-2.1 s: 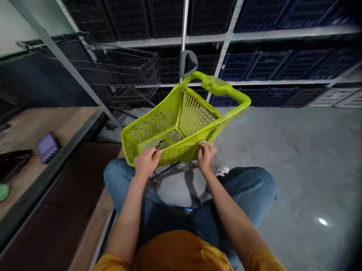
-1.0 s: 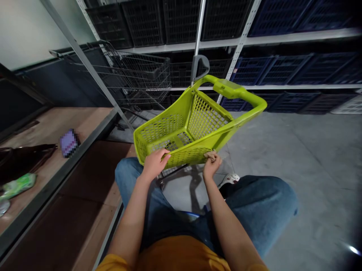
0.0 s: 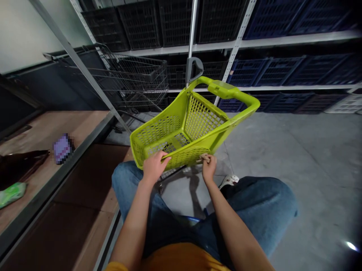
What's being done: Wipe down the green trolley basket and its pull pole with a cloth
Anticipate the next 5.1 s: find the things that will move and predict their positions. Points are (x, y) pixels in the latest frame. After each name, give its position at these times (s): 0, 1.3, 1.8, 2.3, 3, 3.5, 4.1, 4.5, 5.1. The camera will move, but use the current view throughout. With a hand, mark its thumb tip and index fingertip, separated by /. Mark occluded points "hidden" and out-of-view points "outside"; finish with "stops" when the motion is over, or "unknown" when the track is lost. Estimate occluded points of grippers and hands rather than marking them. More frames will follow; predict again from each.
small beige cloth: (206, 157) (188, 169) (214, 160) (220, 148) (232, 122) (251, 109) (180, 148) (180, 148) (163, 158)
left hand: (169, 158)/(166, 156) (169, 158)/(165, 157) (173, 158)/(169, 153) (197, 146)/(199, 134) (195, 147)/(198, 135) (195, 150)/(198, 140) (155, 165)/(156, 161) (154, 168)/(157, 163) (152, 170)/(154, 164)
right hand: (204, 161)/(203, 159) (190, 169)/(191, 169) (213, 159)/(214, 160) unknown

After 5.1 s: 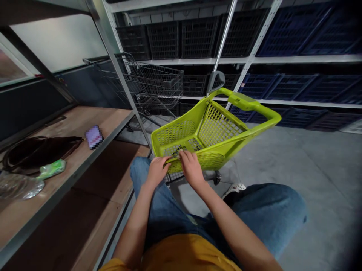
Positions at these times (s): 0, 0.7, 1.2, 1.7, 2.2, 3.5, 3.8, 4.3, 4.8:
green shopping trolley with pole: (199, 137) (203, 137) (205, 135) (208, 132) (209, 132) (201, 129) (199, 128) stops
small beige cloth: (181, 153) (209, 148) (225, 143) (204, 156) (209, 153) (228, 158) (204, 159) (229, 158) (209, 166)
left hand: (169, 163)/(171, 158) (176, 166)/(176, 163) (183, 166)/(182, 164) (194, 169)/(193, 164) (186, 165)/(181, 162) (196, 166)/(193, 165) (193, 163)/(191, 164) (197, 165)/(195, 164) (195, 162)/(196, 162)
right hand: (184, 160)/(178, 151) (212, 152)/(207, 145) (225, 147)/(220, 140) (207, 162)/(201, 153) (212, 157)/(206, 152) (232, 165)/(228, 156) (207, 167)/(202, 160) (231, 164)/(230, 158) (209, 168)/(209, 165)

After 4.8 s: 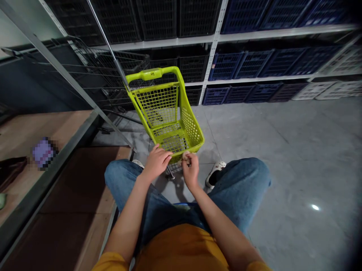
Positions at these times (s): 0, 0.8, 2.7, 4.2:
small beige cloth: (186, 157) (177, 157) hidden (191, 141)
left hand: (171, 156)/(173, 156) (168, 156)/(169, 156) (171, 156)/(171, 155) (151, 138)/(150, 130)
right hand: (186, 159)/(186, 155) (181, 162)/(177, 158) unknown

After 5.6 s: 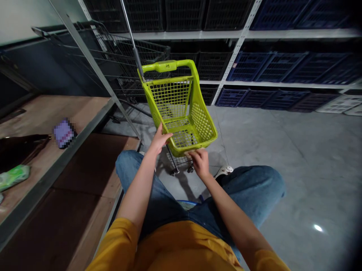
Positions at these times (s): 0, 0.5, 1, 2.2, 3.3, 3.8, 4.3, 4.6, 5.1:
green shopping trolley with pole: (180, 111) (180, 110) (180, 110) (181, 110) (187, 117) (187, 118) (179, 118) (175, 115) (175, 118)
small beige cloth: (189, 154) (196, 155) (189, 153) (181, 160) (210, 152) (225, 150) (220, 137) (182, 128) (218, 137)
left hand: (174, 134)/(165, 120) (173, 134)/(166, 122) (172, 134)/(166, 123) (173, 135)/(168, 124) (193, 145)/(178, 135) (170, 122)/(171, 111) (167, 122)/(164, 120) (167, 127)/(162, 125) (166, 127)/(164, 126)
right hand: (194, 157)/(190, 153) (199, 158)/(196, 156) (188, 157)/(187, 152) (180, 163)/(179, 162) (202, 159)/(199, 156) (225, 154)/(224, 145) (217, 143)/(214, 135) (183, 133)/(181, 127) (218, 141)/(218, 134)

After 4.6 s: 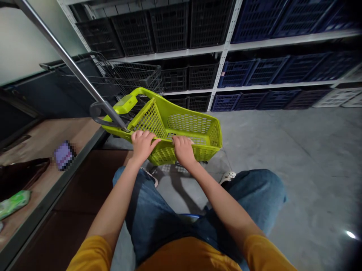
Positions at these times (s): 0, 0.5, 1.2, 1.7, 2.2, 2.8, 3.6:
green shopping trolley with pole: (167, 128) (167, 131) (159, 133) (160, 132) (164, 132) (157, 130) (166, 130)
small beige cloth: (175, 139) (211, 144) (186, 134) (182, 132) (190, 131) (161, 136) (215, 125)
left hand: (160, 140)/(155, 138) (159, 140)/(158, 139) (152, 150)/(157, 149) (125, 137)/(105, 120) (132, 131)/(102, 107) (129, 126)/(105, 113) (131, 126)/(111, 116)
right hand: (177, 144)/(174, 138) (211, 149)/(211, 142) (184, 142)/(180, 135) (180, 134)/(180, 134) (185, 138)/(182, 133) (161, 145)/(156, 139) (215, 130)/(216, 125)

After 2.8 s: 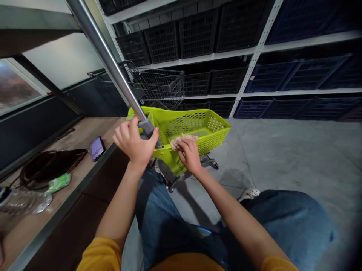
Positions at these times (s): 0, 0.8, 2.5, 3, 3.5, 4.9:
green shopping trolley with pole: (178, 135) (187, 136) (186, 134) (188, 135) stops
small beige cloth: (181, 142) (240, 134) (214, 145) (241, 139) (191, 162) (207, 158)
left hand: (154, 130)/(135, 117) (156, 130)/(140, 119) (192, 145)/(192, 144) stops
right hand: (180, 150)/(176, 143) (239, 140)/(241, 135) (214, 146)/(213, 149) (237, 145)/(238, 141) (191, 164)/(192, 164) (214, 155)/(213, 159)

